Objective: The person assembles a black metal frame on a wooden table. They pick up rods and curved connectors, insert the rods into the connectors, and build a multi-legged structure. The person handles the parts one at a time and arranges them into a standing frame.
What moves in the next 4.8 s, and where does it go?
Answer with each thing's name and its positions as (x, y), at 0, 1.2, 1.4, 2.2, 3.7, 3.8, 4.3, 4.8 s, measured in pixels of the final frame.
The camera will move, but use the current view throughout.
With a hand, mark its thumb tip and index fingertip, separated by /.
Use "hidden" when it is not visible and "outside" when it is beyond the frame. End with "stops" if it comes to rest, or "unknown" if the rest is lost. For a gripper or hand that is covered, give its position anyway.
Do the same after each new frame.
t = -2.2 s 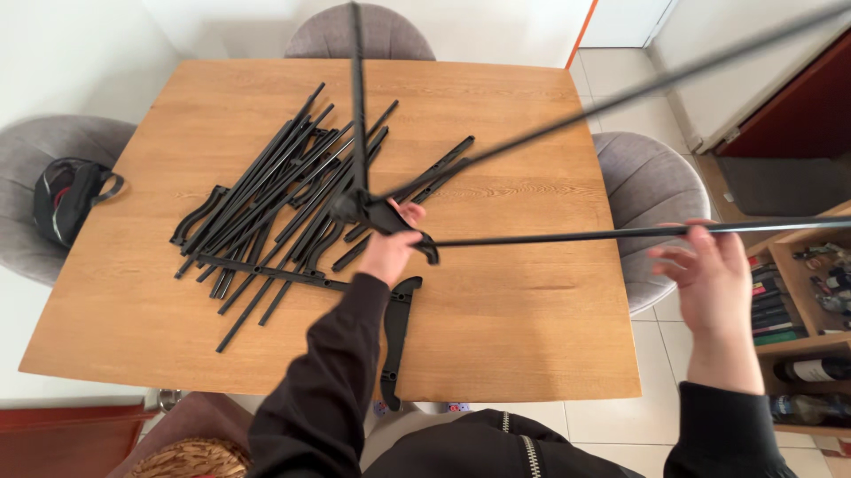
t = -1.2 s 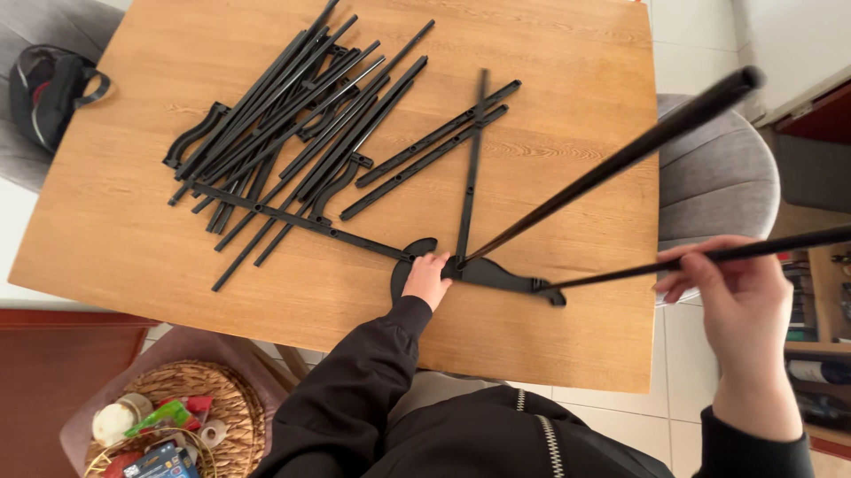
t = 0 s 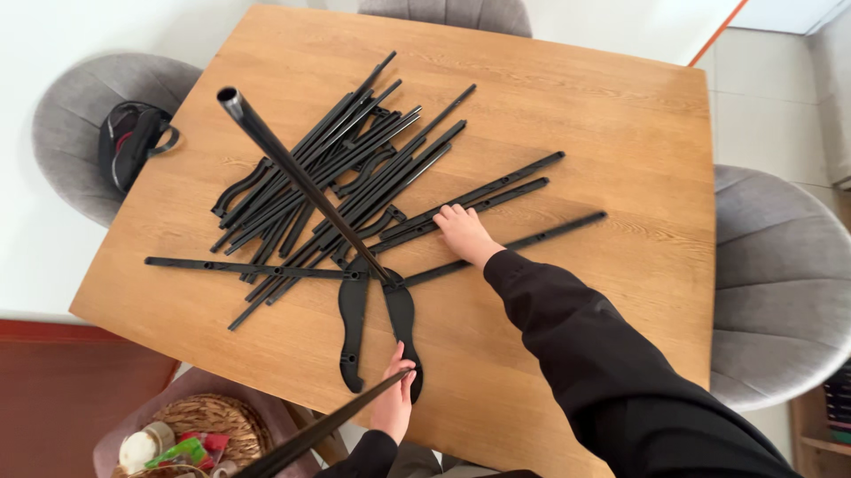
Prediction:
black curved connector with attached rods: (402, 325) (405, 310) (417, 323) (452, 320) (467, 328) (463, 327) (462, 330) (454, 317)
black flat bar with holes: (460, 216) (583, 398) (594, 409) (647, 441) outside outside (664, 473) (658, 469)
left hand: (412, 373)/(409, 365) (409, 327)/(405, 336) (414, 345)/(412, 347) (449, 356)/(443, 350) (453, 368)/(453, 358) (454, 370)/(453, 362) (454, 365)/(449, 366) (449, 357)/(447, 356)
right hand: (442, 240)/(438, 222) (517, 386)/(537, 385) (526, 400)/(546, 397) (564, 429)/(587, 424) (588, 468)/(615, 459) (585, 465)/(612, 458) (581, 460)/(597, 441) (576, 451)/(592, 436)

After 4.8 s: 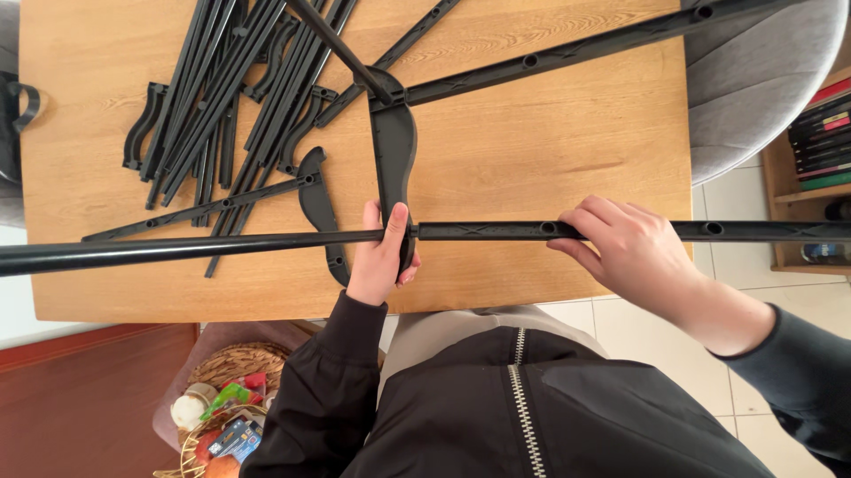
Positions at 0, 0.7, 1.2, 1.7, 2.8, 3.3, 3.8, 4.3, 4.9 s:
black curved connector with attached rods: (394, 162) (409, 181) (413, 181) (416, 183) (416, 179) (413, 171) (401, 170) (398, 173) (415, 183)
black flat bar with holes: (638, 231) (600, 242) (611, 214) (611, 220) (618, 226) (648, 227) (680, 221) (675, 222) (636, 246)
left hand: (400, 206)/(403, 208) (403, 233)/(415, 216) (426, 258)/(414, 234) (435, 266)/(422, 228) (437, 268)/(427, 218) (437, 266)/(419, 212) (426, 262)/(410, 218) (424, 261)/(409, 217) (437, 275)/(414, 204)
right hand: (553, 247)/(567, 227) (534, 245)/(532, 226) (522, 241)/(567, 231) (528, 249)/(573, 234) (533, 254)/(558, 230) (546, 258)/(564, 222) (534, 253)/(552, 227) (528, 254)/(542, 227) (503, 277)/(523, 255)

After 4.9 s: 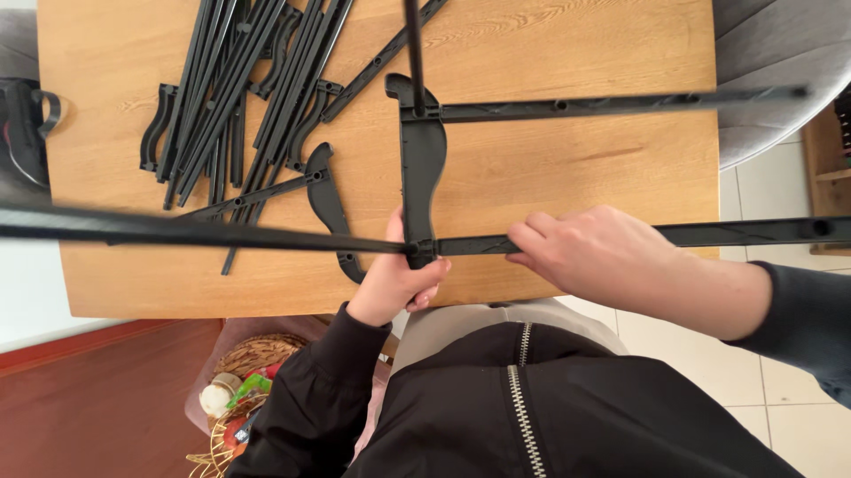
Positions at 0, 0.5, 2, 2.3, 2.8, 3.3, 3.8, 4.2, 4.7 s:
black curved connector with attached rods: (422, 175) (420, 157) (415, 135) stops
black flat bar with holes: (652, 236) (614, 171) (556, 179) stops
black metal rod: hidden hidden (290, 97) (290, 97) (290, 97) (298, 77) (302, 67) (320, 79) outside
left hand: (445, 268)/(421, 196) (441, 218)/(422, 177) (315, 218)/(299, 212) (300, 226)/(286, 220) (269, 192)/(261, 187) (292, 126)/(277, 115) (286, 117)/(289, 116) (306, 98)/(304, 102) (64, 29)/(43, 14)
right hand: (513, 270)/(534, 247) (489, 210)/(503, 197) (459, 188)/(455, 169) (471, 157)/(477, 140) (501, 132)/(510, 127) (494, 172)/(503, 164) (491, 182)/(500, 175) (488, 191)/(498, 181) (586, 147)/(587, 136)

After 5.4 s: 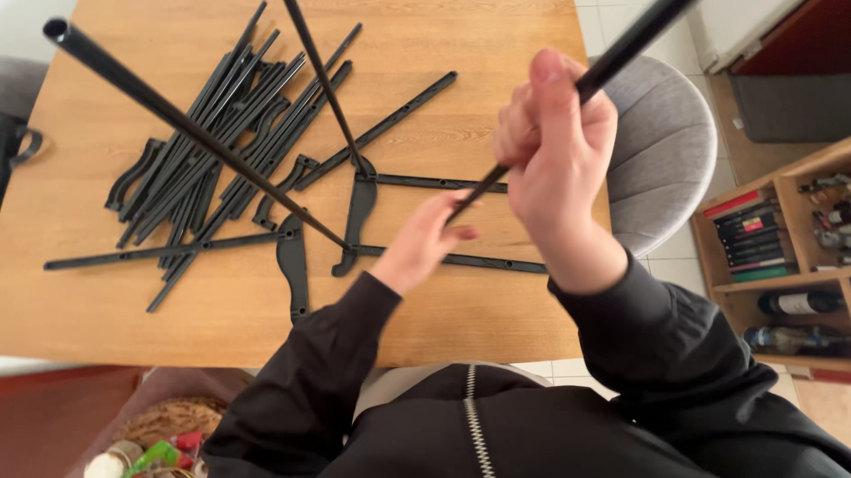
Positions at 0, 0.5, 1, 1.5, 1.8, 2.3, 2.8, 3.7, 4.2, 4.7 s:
black metal rod: (565, 104) (483, 118) (466, 121) (464, 152) (465, 158) (433, 124) stops
black metal rod: hidden hidden hidden hidden hidden (258, 160) (268, 158) (175, 111) (528, 207) (583, 28)
left hand: (460, 234)/(465, 202) (435, 262)/(430, 248) (436, 262)/(432, 248) (437, 263)/(429, 252) (439, 267)/(430, 253) (278, 256)/(283, 255) (231, 200)/(230, 201) (175, 238)/(167, 229) (363, 293)/(354, 264) (436, 212)/(422, 173)
right hand: (547, 62)/(539, 116) (461, 97)/(475, 134) (440, 126)/(463, 154) (451, 160)/(442, 174) (488, 148)/(465, 168) (550, 177)/(538, 166) (466, 267)/(471, 262) (96, 196)/(95, 174) (527, 201)/(501, 209) (534, 34)/(530, 66)

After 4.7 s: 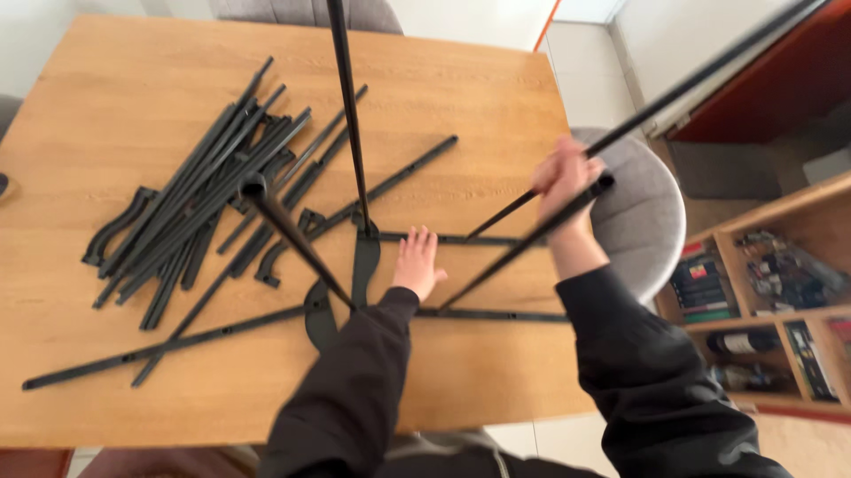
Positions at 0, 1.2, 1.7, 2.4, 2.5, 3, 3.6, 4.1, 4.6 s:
black metal rod: (612, 138) (527, 123) (539, 120) (517, 114) (523, 101) (512, 116) (517, 113) (512, 158) (512, 158)
black metal rod: (213, 289) (213, 289) (213, 289) (213, 289) (213, 289) (213, 289) (213, 289) (213, 289) (216, 237)
left hand: (445, 276)/(431, 238) (459, 270)/(437, 230) (460, 268)/(437, 230) (445, 246)/(442, 241) (445, 245)/(442, 239) (445, 245)/(441, 238) (446, 240)/(442, 230) (255, 318)/(260, 317) (211, 260)/(201, 254)
right hand: (573, 142)/(569, 169) (461, 176)/(474, 193) (480, 159)/(482, 175) (556, 74)/(531, 123) (551, 80)/(525, 126) (534, 92)/(508, 124) (538, 88)/(514, 115) (575, 208)/(557, 212) (621, 286)/(610, 287)

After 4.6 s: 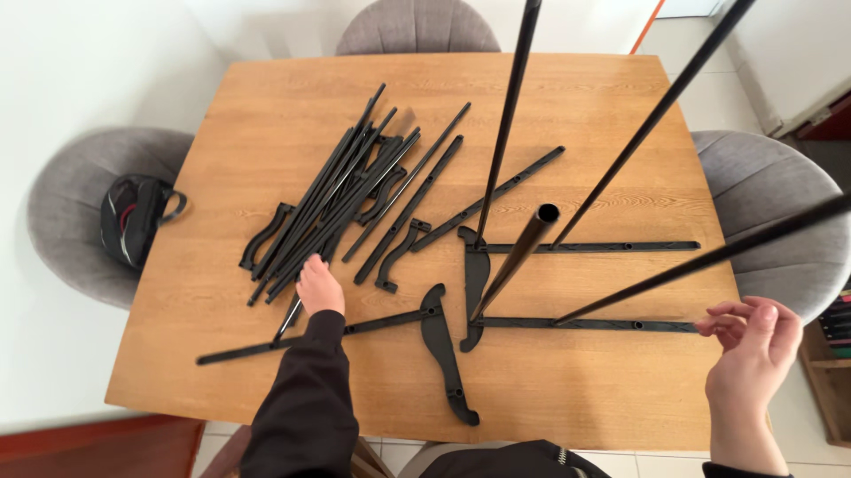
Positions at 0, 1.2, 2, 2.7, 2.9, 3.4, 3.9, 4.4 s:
black metal rod: (332, 242) outside (773, 263) (811, 249) (817, 238) outside outside (788, 312)
left hand: (326, 262)/(317, 257) (677, 343)/(658, 311) (643, 368)/(627, 325) (644, 371)/(626, 328) (648, 373)/(628, 328) (649, 373)/(627, 327) (659, 374)/(626, 324) (427, 332)/(426, 334)
right hand: (768, 306)/(751, 306) outside (736, 316)/(750, 333) (762, 305)/(770, 319) (776, 278)/(773, 303) outside outside (688, 360)/(683, 347)

